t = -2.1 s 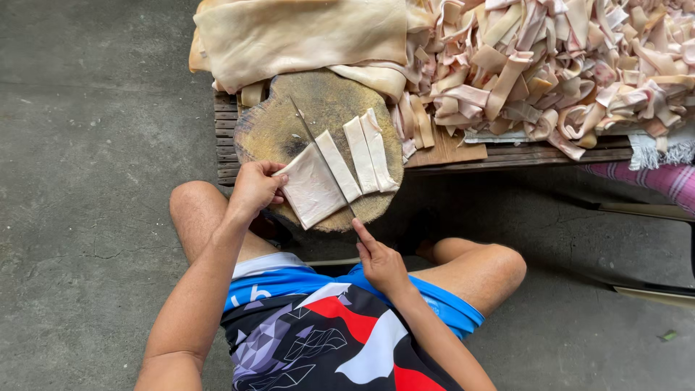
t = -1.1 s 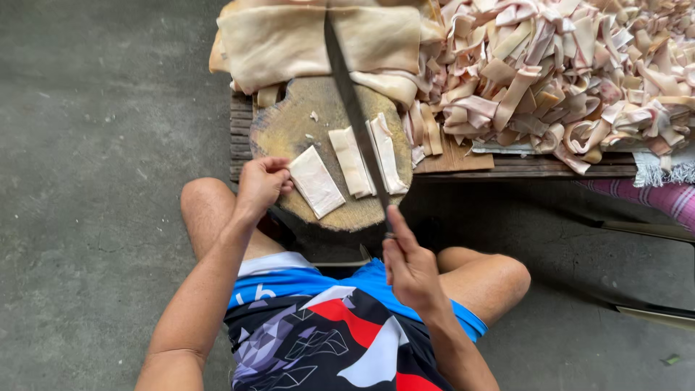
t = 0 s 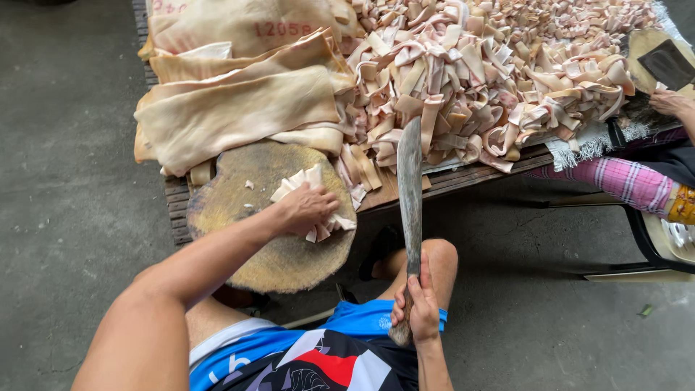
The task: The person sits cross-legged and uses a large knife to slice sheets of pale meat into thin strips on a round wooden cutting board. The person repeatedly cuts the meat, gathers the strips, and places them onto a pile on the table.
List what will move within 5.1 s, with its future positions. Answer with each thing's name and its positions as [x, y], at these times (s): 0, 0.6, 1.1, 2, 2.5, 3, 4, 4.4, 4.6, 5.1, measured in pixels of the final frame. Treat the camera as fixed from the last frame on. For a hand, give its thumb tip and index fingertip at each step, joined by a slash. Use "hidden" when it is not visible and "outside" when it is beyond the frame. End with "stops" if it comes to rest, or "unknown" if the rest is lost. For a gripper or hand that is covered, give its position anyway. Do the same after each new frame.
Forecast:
large machete knife: [410, 217] [427, 220] [411, 222] [344, 183] [386, 159] [304, 209] [300, 213] [354, 164] [290, 215] [282, 190]
long sheet of pale meat: [239, 114] [239, 114] [249, 106] [267, 219] [272, 228] [269, 231] [275, 231] [274, 227] [277, 230] [282, 223]
left hand: [305, 223]/[331, 206] [374, 88]/[345, 59] [284, 81]/[285, 79] [215, 253]/[209, 237] [196, 249]/[200, 240] [195, 247]/[200, 237] [197, 252]/[200, 240] [202, 250]/[205, 240] [203, 252]/[205, 240] [223, 244]/[224, 232]
right hand: [412, 281]/[423, 251] [410, 288]/[420, 263] [400, 288]/[410, 262] [370, 280]/[378, 244] [384, 292]/[400, 257] [342, 285]/[340, 255] [332, 286]/[330, 257] [355, 311]/[367, 287] [323, 287]/[320, 260] [326, 302]/[327, 276]

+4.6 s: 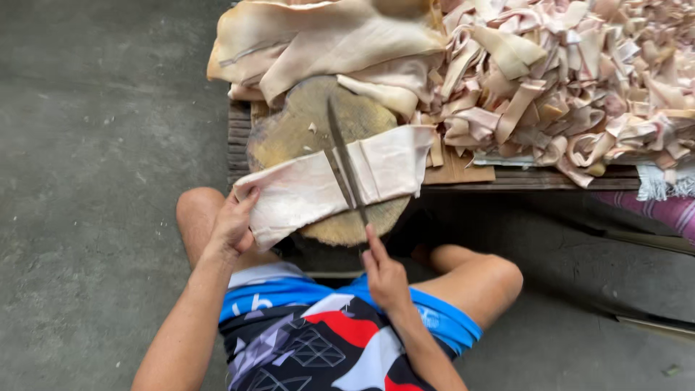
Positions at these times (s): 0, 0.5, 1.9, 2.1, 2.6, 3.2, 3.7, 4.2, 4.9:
large machete knife: [347, 168] [354, 140] [347, 177] [356, 142] [359, 165] [328, 160] [338, 169] [345, 132] [319, 160]
long sheet of pale meat: [331, 181] [339, 175] [344, 176] [343, 175] [424, 141] stops
left hand: [256, 188]/[258, 177] [275, 185]/[277, 174] [282, 188]/[281, 175] [280, 189]/[280, 175] [300, 174]/[302, 166] [293, 190]/[287, 188] [295, 179]/[289, 180] [296, 172]/[294, 167] [258, 174]/[254, 164]
right hand: [366, 246]/[369, 219] [374, 259]/[384, 233] [373, 263]/[376, 231] [379, 268]/[386, 237] [380, 246]/[384, 219] [366, 257]/[369, 225] [360, 246]/[363, 217] [368, 257]/[374, 230] [356, 251]/[359, 224]

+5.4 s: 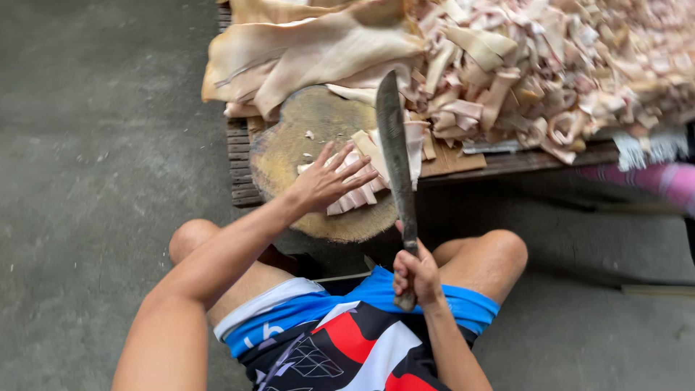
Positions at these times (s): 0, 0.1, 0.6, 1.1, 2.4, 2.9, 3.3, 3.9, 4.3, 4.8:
large machete knife: [399, 179] [422, 184] [419, 196] [365, 182] [386, 194] [421, 194] [456, 200] [469, 194] [452, 193] [367, 165]
long sheet of pale meat: [406, 150] [406, 150] [406, 150] [406, 150] [406, 150] [406, 150] [406, 150] [406, 150] [396, 154] [327, 193]
left hand: [326, 196]/[373, 172] [334, 198]/[382, 165] [341, 194]/[347, 187] [332, 196]/[336, 185] [339, 192]/[345, 172] [321, 207]/[356, 173] [339, 187]/[333, 174] [465, 73]/[442, 74] [380, 145]/[363, 141] [291, 189]/[291, 182]
right hand: [401, 254]/[400, 225] [420, 255]/[412, 227] [413, 263]/[411, 241] [388, 260]/[393, 232] [420, 274]/[420, 243] [430, 263]/[436, 236] [452, 264]/[459, 240] [460, 249]/[467, 228] [449, 245]/[456, 224] [395, 259]/[399, 228]

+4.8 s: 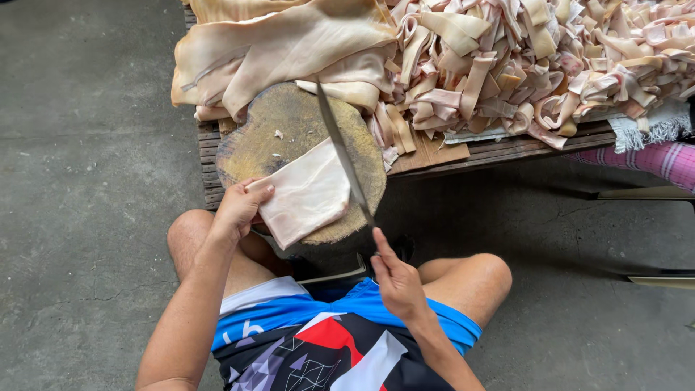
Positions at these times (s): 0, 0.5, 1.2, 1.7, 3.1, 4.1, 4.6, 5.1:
large machete knife: [347, 165] [379, 117] [346, 159] [335, 164] [327, 179] [346, 171] [309, 180] [313, 168]
long sheet of pale meat: [304, 193] [306, 191] [303, 200] [305, 204] [297, 189] [279, 203] [302, 198] [304, 198]
left hand: [274, 190]/[275, 182] [267, 190]/[270, 180] [266, 190]/[270, 180] [271, 192]/[273, 183] [264, 187]/[262, 181] [254, 205]/[252, 197] [281, 205]/[281, 200] [277, 204]/[276, 200]
right hand: [376, 262]/[381, 230] [396, 261]/[412, 225] [378, 259]/[380, 225] [371, 254]/[372, 220] [359, 263]/[361, 233] [377, 250]/[382, 220] [344, 265]/[344, 233] [355, 264]/[356, 237]

